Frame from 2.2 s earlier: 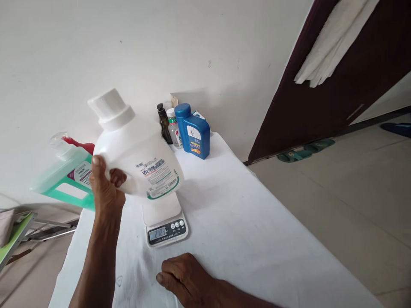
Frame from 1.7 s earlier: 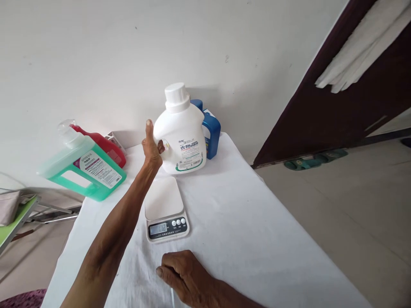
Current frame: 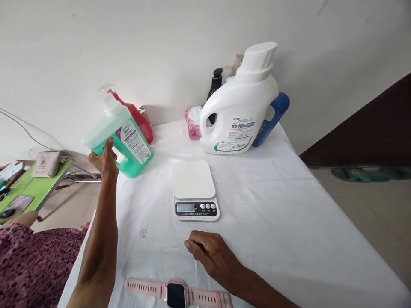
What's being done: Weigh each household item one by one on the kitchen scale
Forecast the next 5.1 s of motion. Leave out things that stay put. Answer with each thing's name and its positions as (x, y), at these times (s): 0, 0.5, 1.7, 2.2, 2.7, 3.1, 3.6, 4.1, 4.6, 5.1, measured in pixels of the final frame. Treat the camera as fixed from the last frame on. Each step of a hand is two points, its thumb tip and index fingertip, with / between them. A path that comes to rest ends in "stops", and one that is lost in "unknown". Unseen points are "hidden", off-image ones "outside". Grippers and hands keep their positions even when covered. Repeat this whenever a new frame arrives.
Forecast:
green translucent detergent jug: (121, 142) (119, 141) (187, 144) (186, 144) (186, 144) (186, 144) (186, 144) (186, 144) (186, 144) hidden
left hand: (110, 136)/(106, 155) (97, 142)/(96, 164) (173, 148)/(157, 165) (129, 150)/(147, 162) (143, 159)/(148, 173) (147, 159)/(151, 173) (151, 159)/(152, 175) (152, 159)/(153, 175) (140, 158)/(152, 169) unknown
right hand: (187, 240)/(200, 257) (187, 239)/(200, 257) (188, 241)/(201, 256) (185, 247)/(201, 261) (185, 254)/(195, 264) (185, 253)/(195, 263) stops

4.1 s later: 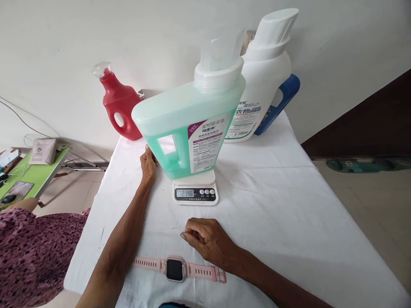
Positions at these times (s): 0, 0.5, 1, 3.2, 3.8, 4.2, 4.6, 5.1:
green translucent detergent jug: (189, 125) (189, 125) hidden (281, 110) stops
red detergent jug: (121, 108) (121, 108) (121, 108) (121, 108) (127, 115) (114, 139) (107, 129) (184, 131)
left hand: (152, 146)/(153, 162) (140, 144)/(152, 156) unknown

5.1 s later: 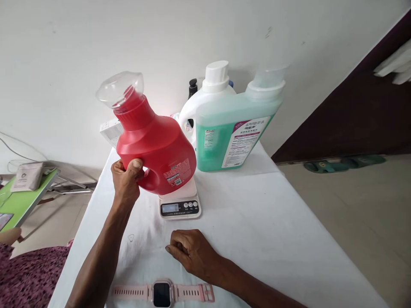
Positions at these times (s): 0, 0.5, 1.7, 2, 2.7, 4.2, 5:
red detergent jug: (156, 152) (164, 154) (168, 152) (168, 152) (168, 152) (189, 156) (252, 167)
left hand: (140, 158)/(128, 176) (153, 159)/(137, 174) (130, 167)/(137, 183) (132, 168)/(138, 183) (135, 167)/(137, 183) (146, 144)/(134, 170) (242, 159)/(210, 174)

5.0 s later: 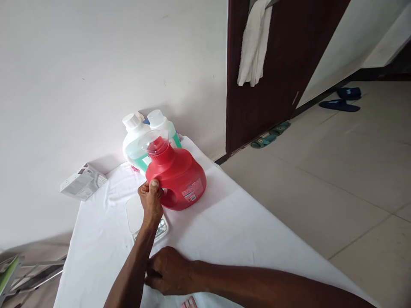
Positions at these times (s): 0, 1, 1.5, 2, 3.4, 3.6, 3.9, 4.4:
white cardboard box: (84, 183) (84, 183) (81, 188) (74, 196) (121, 209) stops
left hand: (154, 178)/(151, 195) (82, 186)/(56, 192) (81, 186)/(68, 187) (73, 196)/(61, 201) (83, 230)/(96, 207) (79, 222)/(102, 212) (96, 219)/(112, 215) (98, 215)/(111, 224)

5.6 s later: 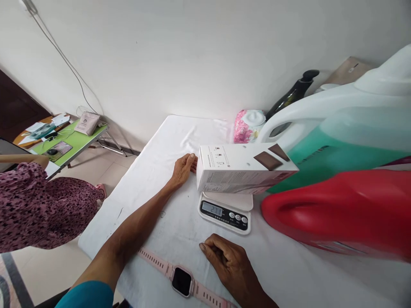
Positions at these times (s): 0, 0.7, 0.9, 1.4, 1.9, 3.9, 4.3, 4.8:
white cardboard box: (243, 169) (243, 169) (243, 169) (242, 169) (234, 162) outside stops
left hand: (196, 152)/(190, 167) (198, 153)/(199, 164) (196, 150)/(198, 164) (219, 183)/(203, 136) (233, 174)/(214, 147) outside/(306, 236) (205, 161)/(207, 163) (246, 144)/(239, 139)
right hand: (203, 242)/(210, 259) (204, 244)/(211, 258) (204, 244)/(212, 258) (203, 245)/(210, 259) (199, 246)/(208, 258) (205, 234)/(206, 236) (204, 243)/(208, 255) (205, 245)/(210, 255)

